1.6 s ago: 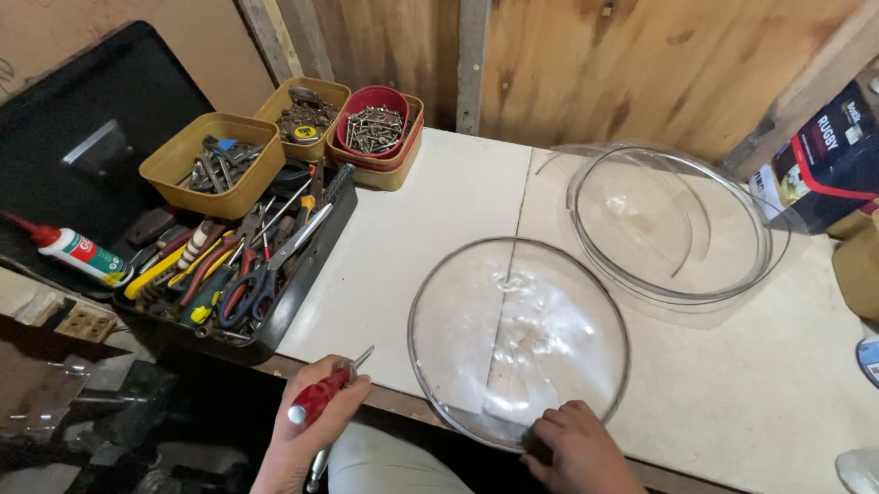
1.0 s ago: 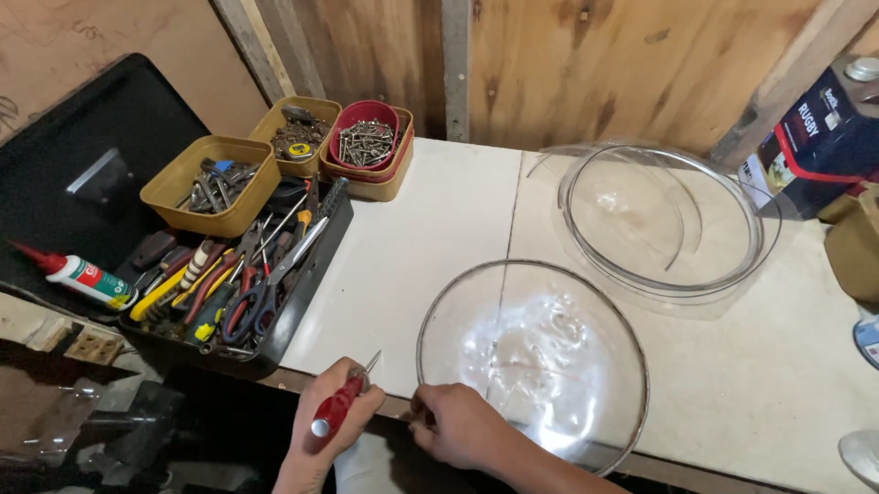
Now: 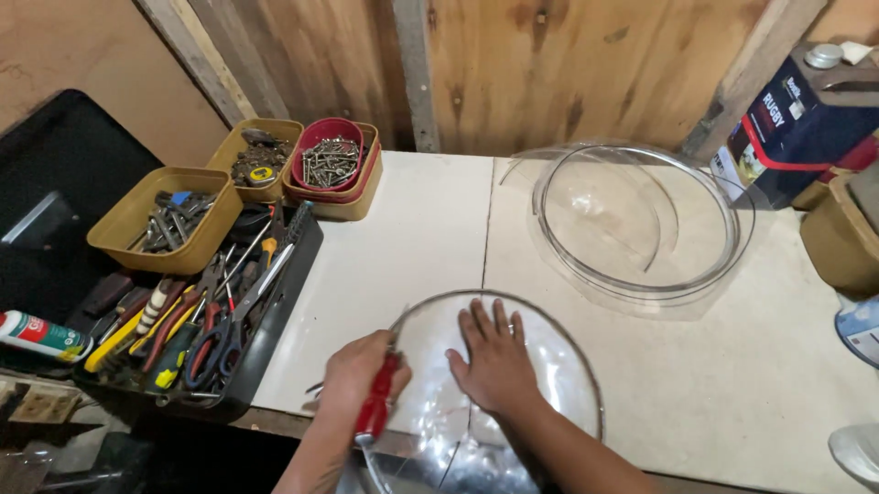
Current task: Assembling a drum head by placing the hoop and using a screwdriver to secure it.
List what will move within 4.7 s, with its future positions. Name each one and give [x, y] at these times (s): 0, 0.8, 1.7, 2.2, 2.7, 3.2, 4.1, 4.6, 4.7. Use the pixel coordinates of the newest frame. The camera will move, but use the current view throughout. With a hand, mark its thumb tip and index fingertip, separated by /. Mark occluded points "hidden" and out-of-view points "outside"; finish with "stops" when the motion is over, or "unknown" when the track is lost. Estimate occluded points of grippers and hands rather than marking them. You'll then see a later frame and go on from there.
clear drum head with metal rim: [478, 405] [463, 400] stops
red screwdriver clamped in locking pliers: [380, 381] [410, 380] [406, 363] [409, 369] stops
left hand: [393, 360]/[395, 369] [409, 348]/[415, 345] [406, 344]/[407, 341] [409, 342]/[412, 342] [414, 335]/[414, 337] stops
right hand: [448, 351]/[463, 311] [429, 356]/[439, 315] [427, 354]/[439, 314] [429, 355]/[439, 314] [428, 354]/[440, 314] [428, 354]/[440, 306] [429, 335]/[439, 296] stops

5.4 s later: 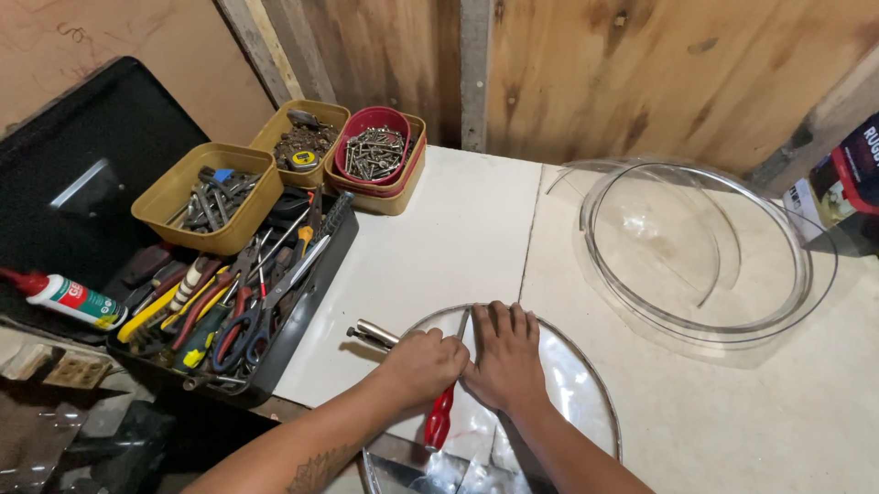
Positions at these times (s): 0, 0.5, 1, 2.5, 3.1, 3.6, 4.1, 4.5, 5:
red screwdriver clamped in locking pliers: [445, 395] [461, 394] [455, 392] [455, 338] [455, 331] [448, 384] [455, 381] [460, 377] [462, 377]
left hand: [443, 363]/[454, 353] [459, 367]/[468, 345] [462, 377]/[459, 356] [455, 324]/[472, 320] [453, 324]/[455, 323] [456, 349]/[457, 349] [460, 348]/[459, 351] stops
right hand: [461, 350]/[478, 306] [476, 345]/[483, 306] [481, 337]/[481, 308] stops

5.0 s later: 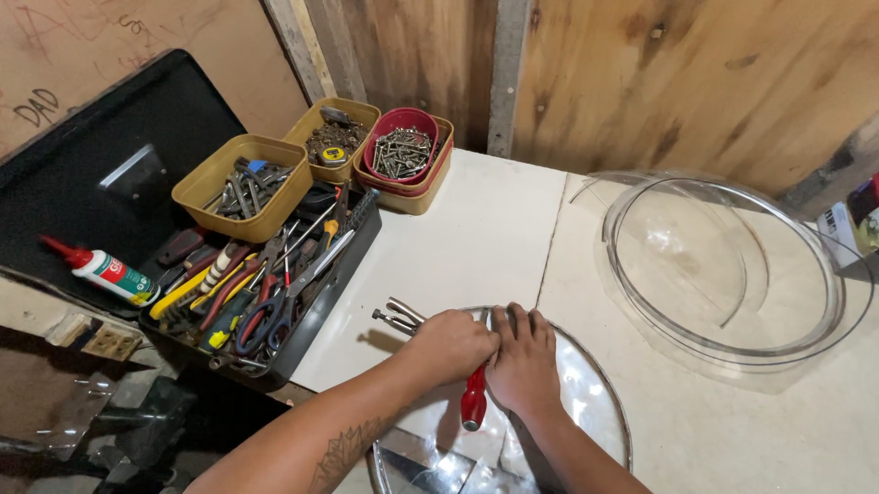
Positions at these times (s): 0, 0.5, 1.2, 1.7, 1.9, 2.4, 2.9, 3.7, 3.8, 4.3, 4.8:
red screwdriver clamped in locking pliers: [475, 379] [476, 378] [459, 376] [461, 360] [458, 346] [454, 382] [457, 376] [463, 291] [470, 285] [496, 290] [468, 376]
left hand: [480, 348]/[479, 349] [480, 348]/[479, 349] [461, 346]/[466, 348] [464, 337]/[464, 341] [458, 332]/[462, 331] [461, 357]/[459, 355] [460, 357]/[461, 355] [465, 319]/[465, 308] [469, 315]/[467, 304] [477, 309]/[479, 309] [469, 353]/[472, 351]

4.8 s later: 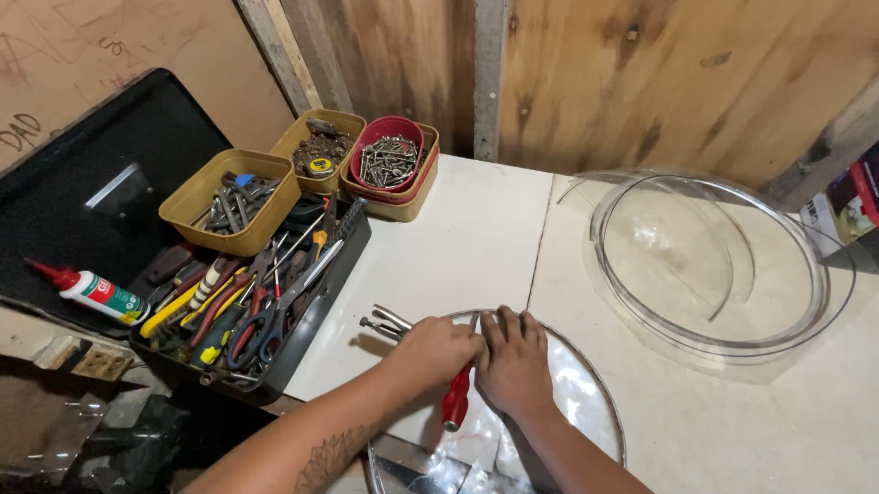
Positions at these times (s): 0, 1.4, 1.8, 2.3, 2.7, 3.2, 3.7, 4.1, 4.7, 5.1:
red screwdriver clamped in locking pliers: [460, 380] [454, 376] [456, 343] [477, 323] [467, 360] [453, 391] [453, 379] [452, 376] [455, 380] [483, 395]
left hand: [460, 357]/[463, 354] [457, 347]/[462, 348] [457, 336]/[469, 329] [464, 332]/[474, 323] [475, 341]/[477, 338] [450, 364]/[461, 355] [449, 356]/[455, 354] [454, 345]/[457, 349] [461, 350]/[466, 349] [478, 362]/[483, 357]

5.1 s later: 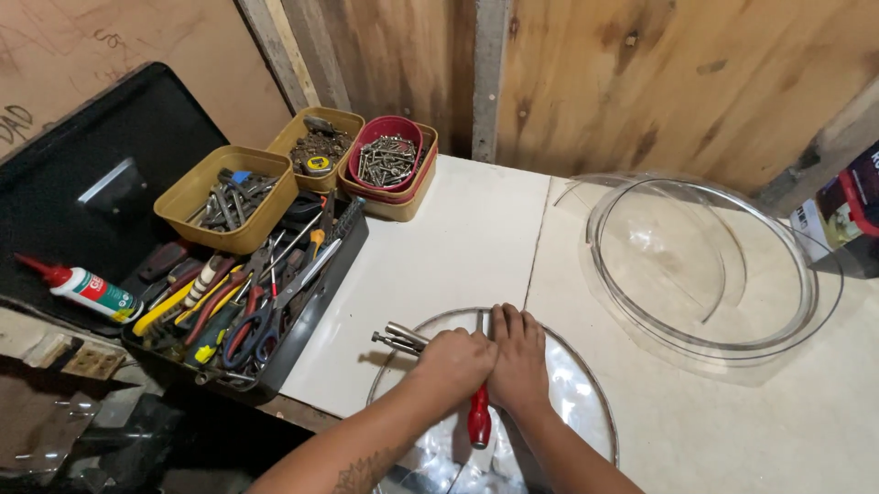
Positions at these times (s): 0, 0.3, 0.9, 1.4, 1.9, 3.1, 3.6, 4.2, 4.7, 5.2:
red screwdriver clamped in locking pliers: [479, 394] [478, 394] [483, 395] [484, 394] [487, 395] [486, 397] [486, 393] [478, 347] [467, 390] [472, 367]
left hand: [475, 362]/[480, 356] [471, 365]/[480, 352] [478, 361]/[484, 349] [478, 360]/[484, 355] [480, 358]/[485, 353] [480, 360]/[484, 352] [475, 362]/[483, 355] [478, 327]/[472, 331] [459, 370]/[474, 355] [480, 332]/[483, 336]

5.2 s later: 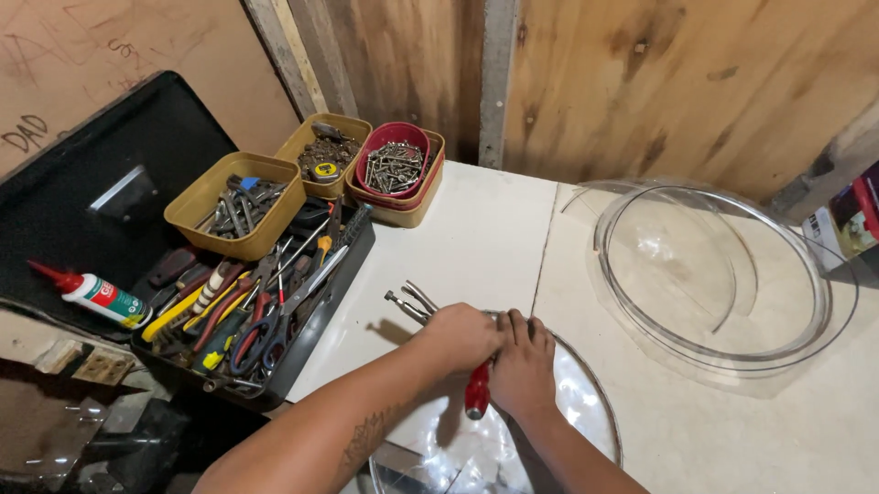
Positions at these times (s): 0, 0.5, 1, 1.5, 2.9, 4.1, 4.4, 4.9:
red screwdriver clamped in locking pliers: [479, 375] [464, 386] [468, 386] [475, 394] [470, 380] [478, 391] stops
left hand: [488, 340]/[490, 344] [475, 354]/[476, 352] [473, 354]/[481, 350] [470, 372]/[481, 358] [480, 352]/[481, 352] [479, 360]/[484, 351] stops

